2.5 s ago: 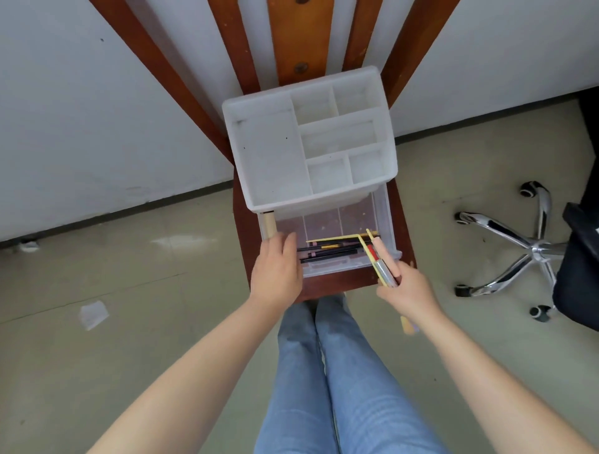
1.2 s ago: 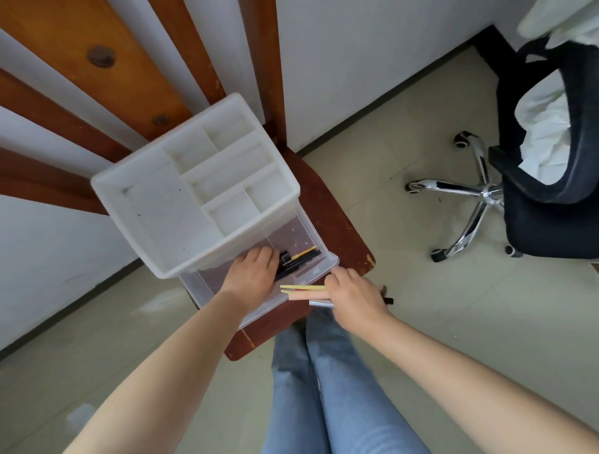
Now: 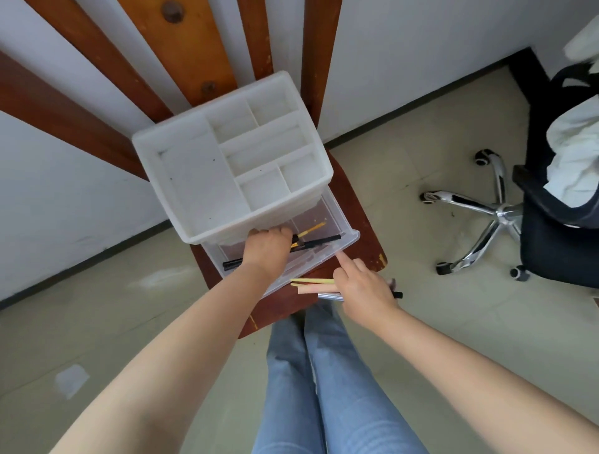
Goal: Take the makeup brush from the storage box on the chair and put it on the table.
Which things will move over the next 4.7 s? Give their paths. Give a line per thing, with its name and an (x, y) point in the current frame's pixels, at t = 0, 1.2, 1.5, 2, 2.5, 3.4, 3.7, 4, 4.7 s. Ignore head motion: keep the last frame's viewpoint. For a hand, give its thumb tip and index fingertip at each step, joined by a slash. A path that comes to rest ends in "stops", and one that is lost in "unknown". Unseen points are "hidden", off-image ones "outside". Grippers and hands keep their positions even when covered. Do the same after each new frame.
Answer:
bunch of pink, yellow and silver makeup brushes: (335, 289) (296, 262) (456, 242) outside hidden hidden hidden hidden hidden
bunch of thin black makeup brushes: (292, 248) (205, 245) (348, 180) outside hidden hidden hidden hidden hidden
clear plastic drawer: (285, 249) (277, 217) stops
left hand: (277, 244)/(280, 232) (202, 242)/(191, 236) (321, 154)/(328, 145) outside unknown
right hand: (349, 290)/(337, 275) (316, 259)/(301, 241) (466, 250)/(457, 223) outside unknown

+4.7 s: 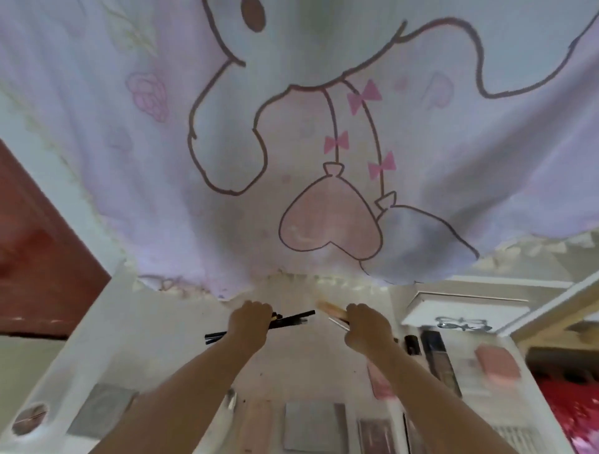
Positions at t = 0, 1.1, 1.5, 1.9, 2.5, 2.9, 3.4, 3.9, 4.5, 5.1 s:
bunch of thin black makeup brushes: (273, 324) (303, 321) hidden hidden hidden hidden hidden hidden hidden hidden
left hand: (263, 318)/(264, 310) (210, 359)/(201, 332) unknown
right hand: (352, 329)/(350, 316) (240, 334)/(243, 312) unknown

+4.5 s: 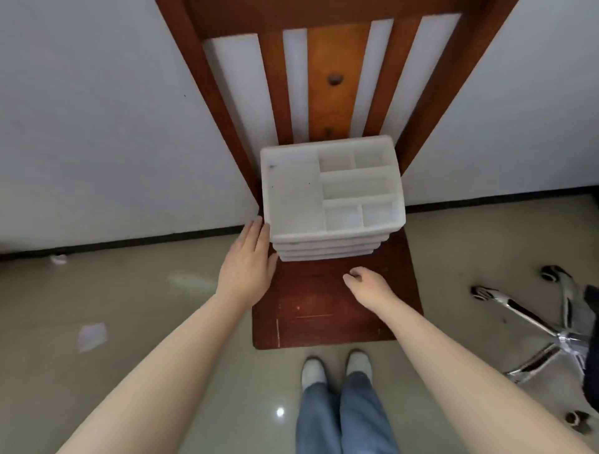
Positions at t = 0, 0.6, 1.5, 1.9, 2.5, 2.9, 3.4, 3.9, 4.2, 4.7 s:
clear plastic drawer: (328, 257) (325, 258) (332, 279) stops
gold tube and pink cosmetics bunch: hidden hidden (336, 258) (328, 257) (334, 267) (380, 280) (369, 312) (368, 287) (352, 271) (347, 267)
navy tube and lip gloss bunch: hidden hidden (308, 278) (308, 278) (308, 278) (319, 283) (328, 287) (323, 287) (325, 285) (319, 284)
left hand: (275, 252)/(263, 222) (265, 259)/(264, 229) (286, 303)/(274, 296) (284, 302)/(279, 299) (279, 294)/(274, 280) (295, 287)/(307, 260) (305, 279)/(309, 268) (306, 294)/(303, 284) (306, 287)/(307, 268) (301, 278)/(307, 267)
right hand: (344, 273)/(349, 269) (333, 253)/(335, 245) (339, 293)/(339, 288) (333, 284)/(331, 247) (345, 271)/(337, 257) (386, 301)/(391, 298) (375, 330)/(376, 324) (378, 300)/(376, 295) (368, 283)/(362, 272) (365, 275)/(359, 266)

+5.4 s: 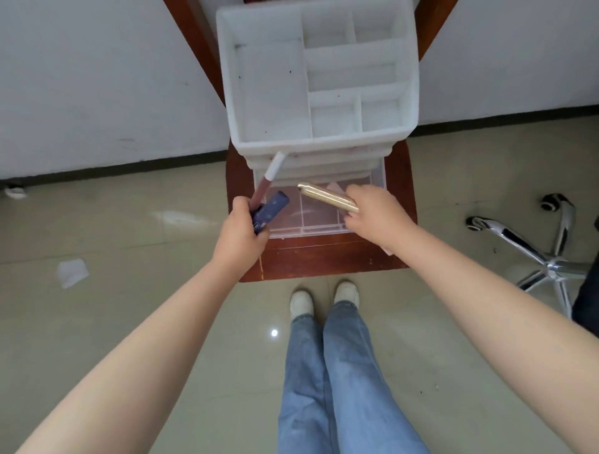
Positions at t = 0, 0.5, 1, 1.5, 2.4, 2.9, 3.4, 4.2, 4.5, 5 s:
clear plastic drawer: (320, 206) (327, 196) (315, 178) (302, 197) hidden hidden hidden hidden hidden hidden
gold tube and pink cosmetics bunch: (337, 199) (333, 231) (327, 207) (573, 239) hidden hidden hidden hidden hidden outside
navy tube and lip gloss bunch: (266, 206) (237, 240) (247, 209) (579, 130) hidden hidden hidden hidden hidden hidden
left hand: (263, 225)/(254, 211) (244, 252)/(238, 244) (248, 228)/(241, 219) (462, 154)/(473, 135) unknown
right hand: (348, 211)/(345, 204) (355, 230)/(345, 218) (348, 203)/(330, 189) outside/(592, 236) unknown

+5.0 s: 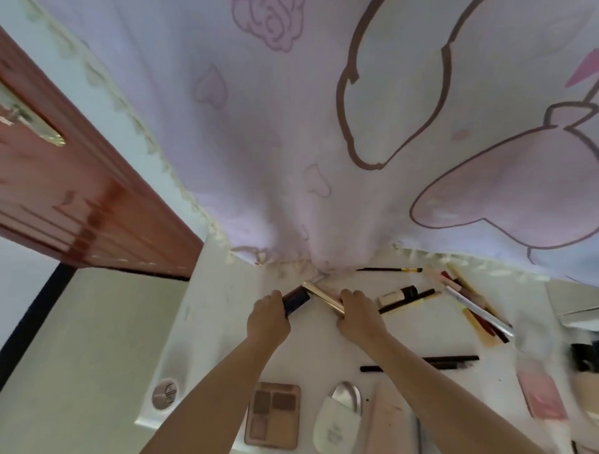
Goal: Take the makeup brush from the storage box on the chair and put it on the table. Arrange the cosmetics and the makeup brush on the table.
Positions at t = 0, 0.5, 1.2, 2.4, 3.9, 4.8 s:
gold tube and pink cosmetics bunch: (329, 299) (337, 299) (330, 295) (343, 309) stops
navy tube and lip gloss bunch: (293, 300) (309, 301) (293, 308) stops
small round concealer pot: (166, 394) (166, 394) hidden (187, 388) (89, 339) (92, 320)
clear round lid with black lettering: (165, 392) (165, 392) hidden (176, 390) (62, 339) (96, 321)
left hand: (281, 312)/(279, 302) (317, 324)/(297, 286) (269, 321)/(261, 290) (146, 404)/(163, 379) (39, 370)/(59, 314) (58, 292)/(64, 349)
right hand: (340, 314)/(340, 299) (345, 315)/(350, 293) (331, 317)/(337, 286) (167, 404)/(185, 364) (105, 301)/(50, 356) (57, 344)/(84, 295)

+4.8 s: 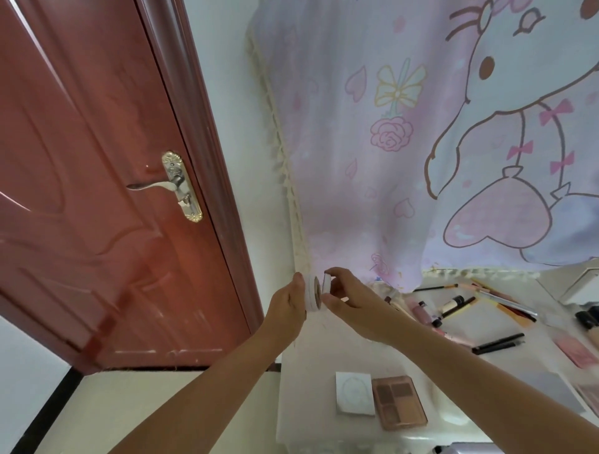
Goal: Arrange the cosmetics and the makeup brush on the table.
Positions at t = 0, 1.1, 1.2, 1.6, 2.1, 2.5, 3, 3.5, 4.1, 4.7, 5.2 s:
small round concealer pot: (312, 293) (306, 389) (307, 391) (312, 394) stops
clear round lid with black lettering: (327, 285) (315, 338) (315, 338) (313, 347) (311, 368) stops
square silver makeup compact: (355, 393) (355, 393) (355, 393) (355, 393) (355, 393) (351, 395) (353, 355) (368, 285) (378, 255) (371, 295) (358, 395)
left hand: (301, 272)/(312, 302) (300, 379)/(311, 389) (297, 377)/(309, 390) (290, 399)/(288, 418) (297, 415)/(293, 405) (298, 412)/(300, 395) (330, 376)/(316, 331) (345, 296)/(349, 270) (354, 268)/(358, 241) (342, 313)/(351, 286) (344, 425)/(343, 405)
right hand: (319, 292)/(318, 271) (344, 362)/(341, 353) (335, 358)/(330, 347) (318, 353)/(303, 339) (329, 373)/(310, 351) (349, 416)/(336, 369) (352, 384)/(344, 351) (379, 308)/(373, 282) (391, 269)/(380, 250) (379, 264)/(377, 280) (362, 340)/(372, 367)

